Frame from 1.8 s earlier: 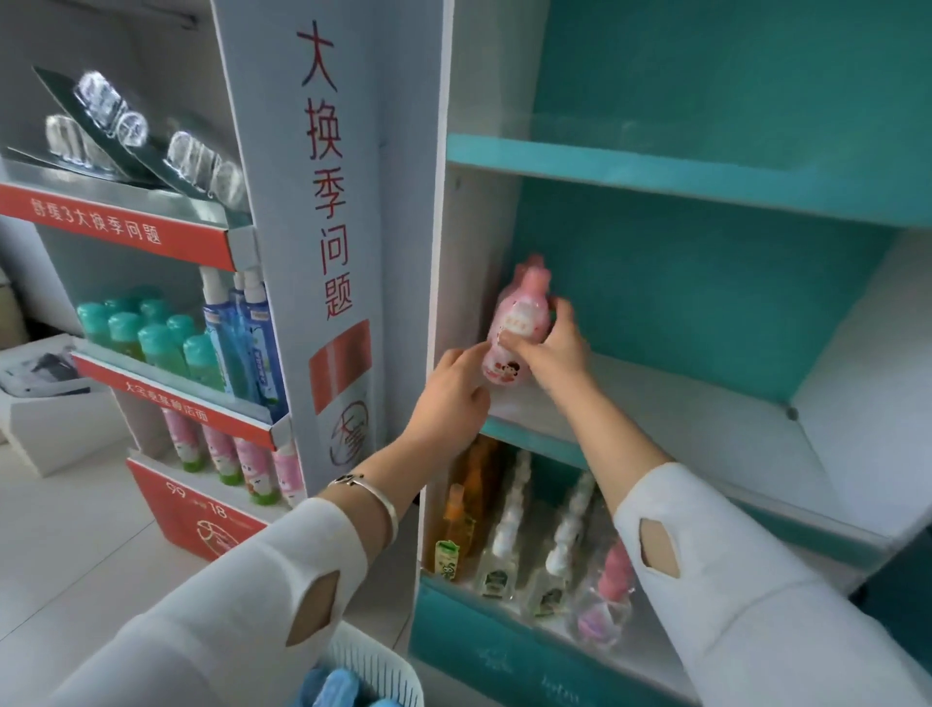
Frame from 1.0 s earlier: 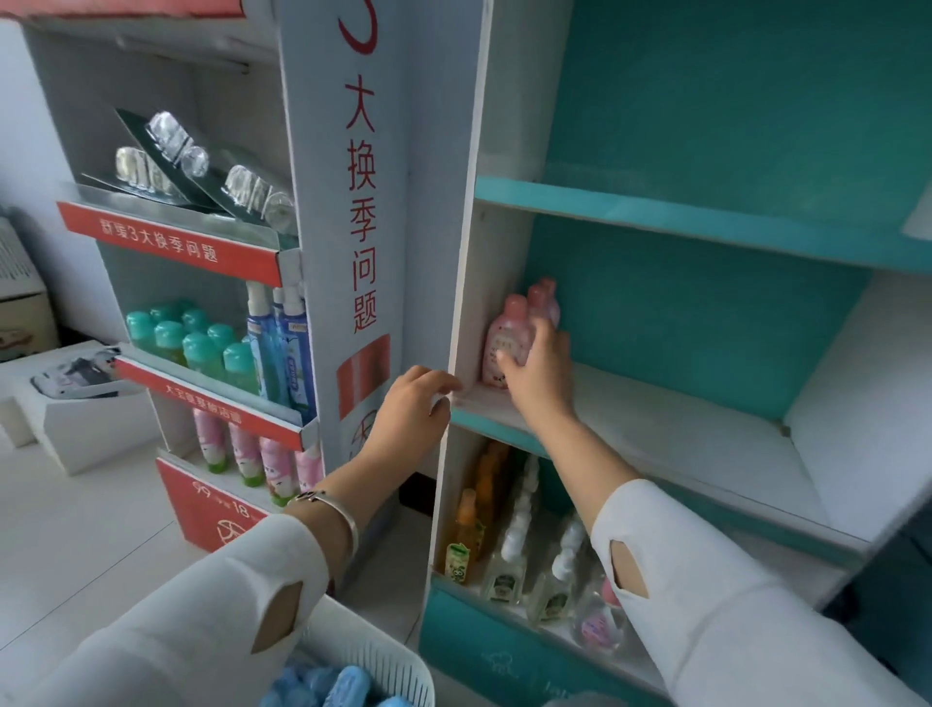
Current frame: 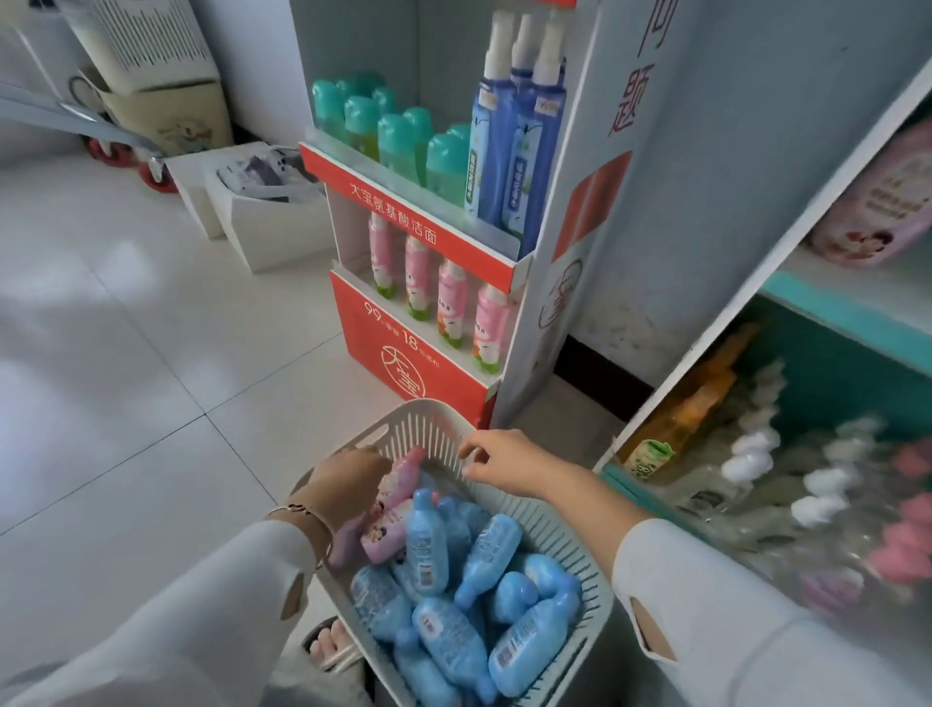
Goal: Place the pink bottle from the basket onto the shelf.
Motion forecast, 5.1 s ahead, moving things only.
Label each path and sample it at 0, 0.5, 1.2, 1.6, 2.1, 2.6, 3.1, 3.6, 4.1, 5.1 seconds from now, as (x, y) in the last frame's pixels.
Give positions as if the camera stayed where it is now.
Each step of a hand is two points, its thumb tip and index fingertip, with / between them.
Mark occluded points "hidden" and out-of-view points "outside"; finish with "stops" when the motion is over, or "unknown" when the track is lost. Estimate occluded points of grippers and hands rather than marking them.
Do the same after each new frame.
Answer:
pink bottle: (345, 544) (354, 533) (366, 518) (494, 477) (862, 395) outside (913, 199) outside (931, 193) (931, 193)
left hand: (386, 475)/(392, 469) (376, 499)/(372, 490) (387, 465)/(395, 453) (499, 399)/(502, 398) outside (892, 267)/outside (859, 287)/(913, 197) (823, 321)/(871, 264) (533, 421)/(553, 404) (419, 499)/(422, 460)
right hand: (462, 467)/(456, 451) (454, 486)/(451, 477) (459, 477)/(456, 466) (536, 466)/(523, 446) (799, 395)/(817, 321) outside (873, 233)/outside outside (615, 453)/(603, 421) (487, 492)/(482, 483)

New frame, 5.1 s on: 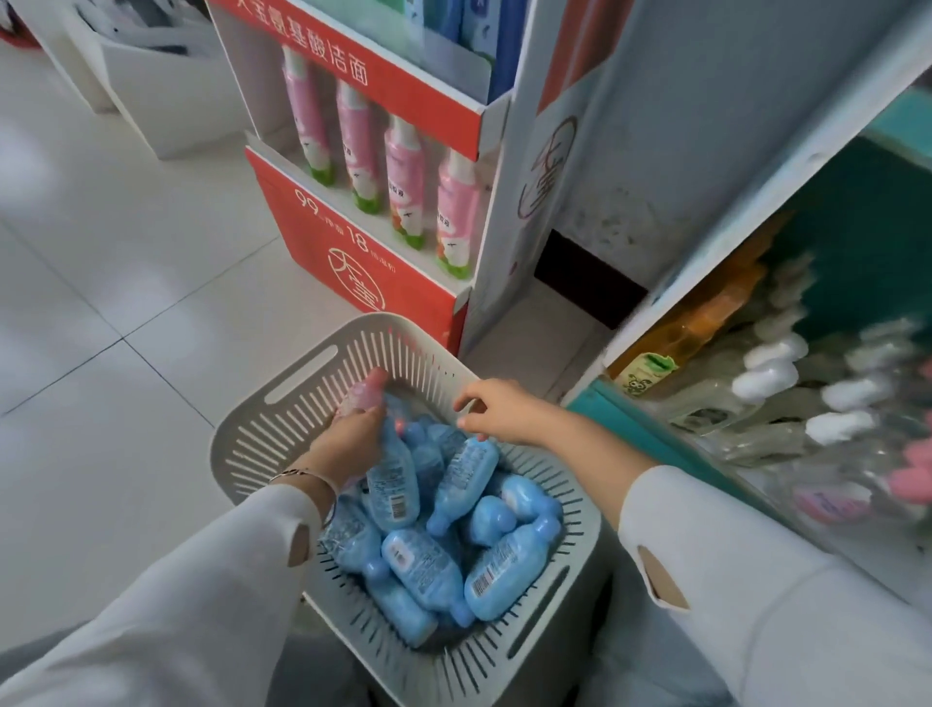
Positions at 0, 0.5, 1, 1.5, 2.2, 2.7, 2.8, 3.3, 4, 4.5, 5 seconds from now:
pink bottle: hidden hidden hidden (539, 359) outside outside outside outside outside stops
left hand: (380, 429)/(382, 384) (404, 405)/(386, 385) (343, 438)/(336, 383) (561, 439)/(519, 305) outside outside outside outside outside (463, 315)/(465, 317) (384, 351)/(393, 341)
right hand: (457, 421)/(452, 409) (424, 443)/(420, 429) (426, 436)/(423, 420) (518, 378)/(539, 358) outside outside outside outside outside (587, 378)/(575, 339) (421, 343)/(420, 325)

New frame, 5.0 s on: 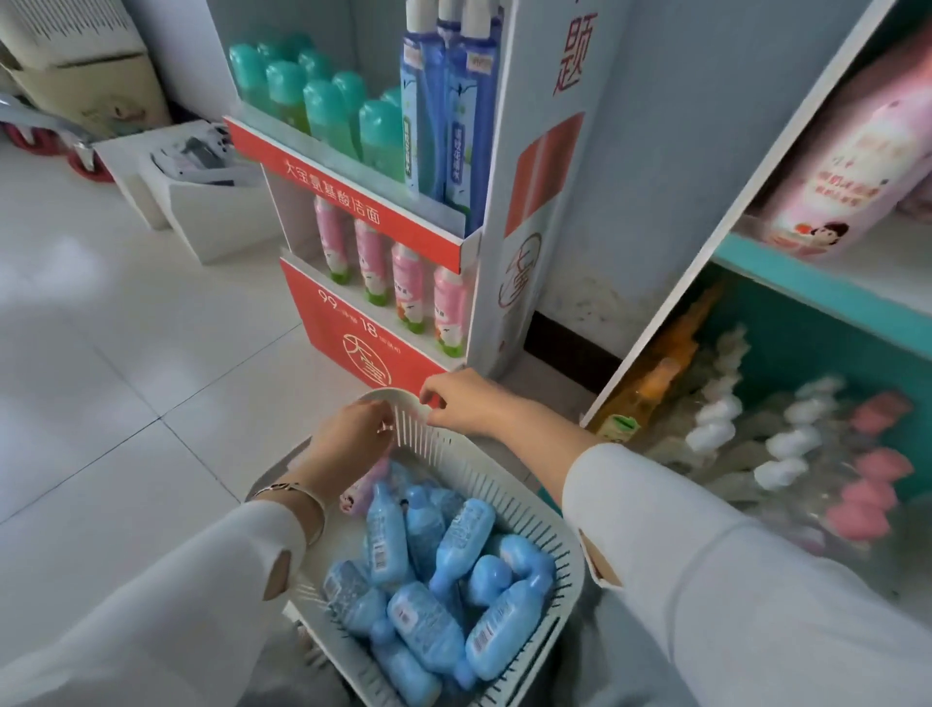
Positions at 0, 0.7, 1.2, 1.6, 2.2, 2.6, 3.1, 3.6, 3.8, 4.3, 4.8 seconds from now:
pink bottle: (363, 490) (366, 494) (372, 455) (418, 447) (890, 236) outside outside outside outside stops
left hand: (390, 420)/(398, 412) (380, 459)/(385, 447) (368, 416)/(383, 404) (428, 384)/(416, 367) outside outside outside outside outside (602, 362)/(614, 345) (426, 454)/(440, 442)
right hand: (420, 412)/(419, 398) (420, 476)/(422, 466) (403, 458)/(403, 443) (421, 429)/(427, 391) (784, 246)/(835, 186) outside outside outside outside (640, 388)/(624, 370) (467, 505)/(461, 487)

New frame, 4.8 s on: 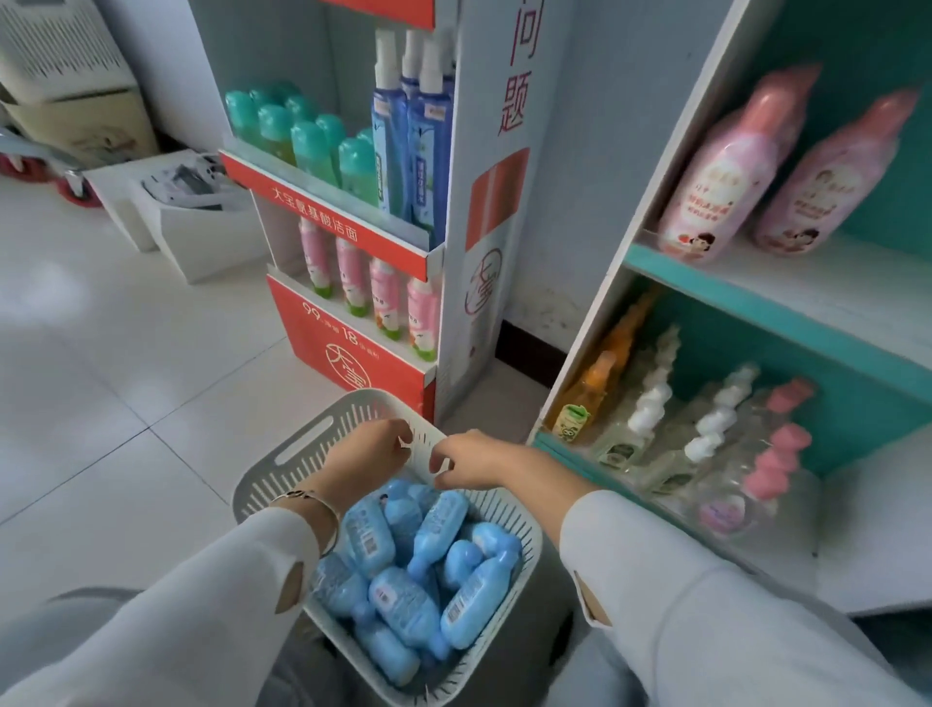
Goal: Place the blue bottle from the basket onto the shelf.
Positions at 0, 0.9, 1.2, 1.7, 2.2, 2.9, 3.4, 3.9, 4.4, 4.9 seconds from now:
blue bottle: (367, 534) (371, 543) (371, 536) (414, 425) (602, 272) (857, 210) (789, 208) (800, 197) stops
left hand: (400, 439)/(412, 430) (382, 495)/(364, 479) (385, 485)/(378, 459) (445, 391)/(439, 339) (643, 186)/(619, 106) (819, 221)/(837, 171) (786, 245)/(803, 216) (685, 295)/(704, 268) (432, 405)/(443, 393) (400, 463)/(411, 455)
right hand: (435, 480)/(431, 467) (403, 491)/(403, 484) (402, 485)/(401, 478) (453, 391)/(446, 389) (638, 217)/(563, 247) (878, 195)/(926, 161) (797, 201)/(852, 172) (783, 222)/(783, 220) (490, 426)/(484, 399) (433, 466)/(429, 450)

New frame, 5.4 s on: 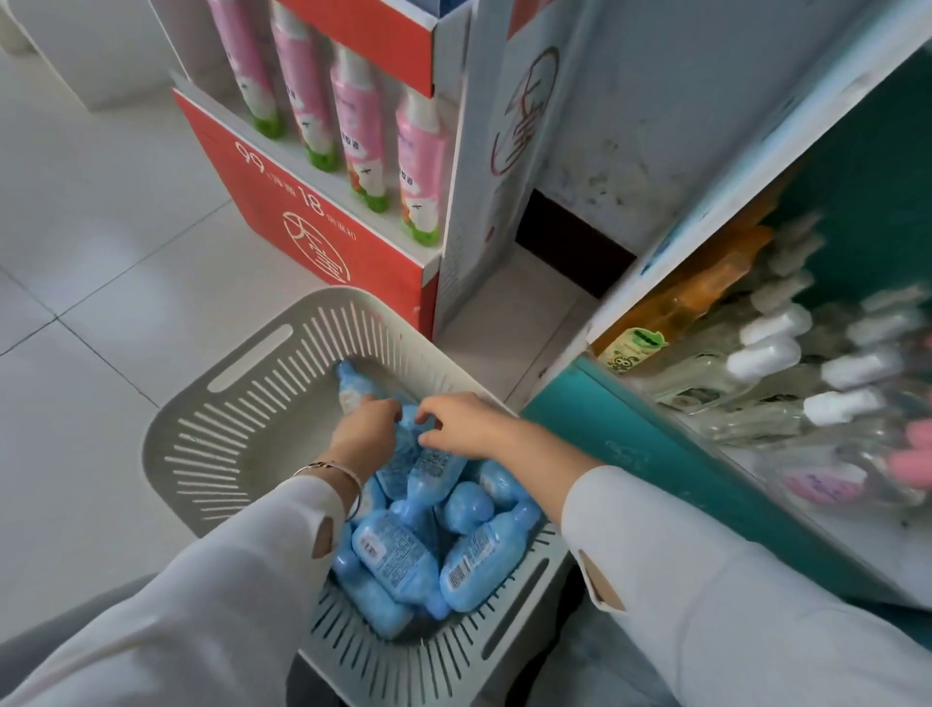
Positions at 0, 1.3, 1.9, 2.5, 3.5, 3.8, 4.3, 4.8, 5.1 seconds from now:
blue bottle: (398, 459) hidden outside outside outside stops
blue bottle: (433, 478) (433, 478) (433, 478) (433, 478) (433, 478) (455, 461) (453, 462) (449, 463) (510, 447)
right hand: (419, 435)/(416, 416) outside outside outside (488, 445)/(472, 403) (455, 427)/(447, 399) (461, 442)/(454, 424) (496, 463)/(487, 402) (524, 517)/(515, 388)

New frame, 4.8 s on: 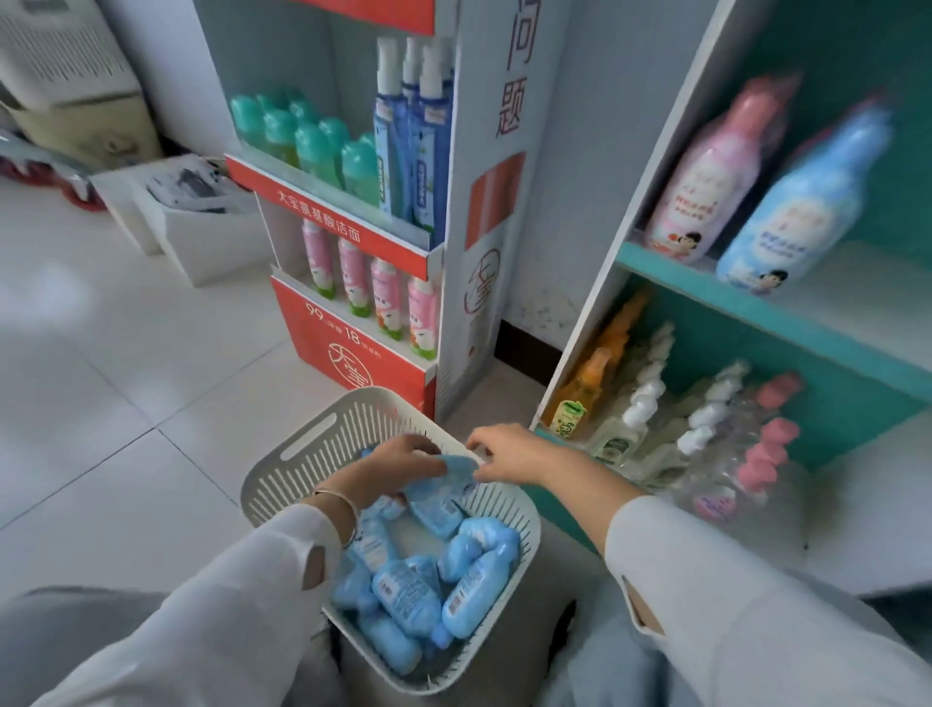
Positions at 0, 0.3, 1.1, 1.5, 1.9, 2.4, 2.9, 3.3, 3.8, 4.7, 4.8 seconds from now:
blue bottle: (441, 481) (462, 428) outside outside outside (927, 188) (920, 197) (920, 197) hidden hidden hidden
left hand: (444, 466)/(441, 456) (474, 410)/(474, 395) (912, 318)/(876, 224) outside (910, 244)/(911, 205) (907, 241)/(918, 221) outside (512, 364)/(523, 350) (397, 422)/(405, 413) (400, 478)/(373, 485) (396, 475)/(375, 486)
right hand: (468, 474)/(464, 443) (470, 464)/(466, 408) (907, 252)/outside outside (900, 217)/outside (883, 210)/outside outside/(912, 250) (600, 373)/(588, 352) (452, 418)/(447, 404) (404, 494)/(404, 478) (406, 494)/(406, 480)

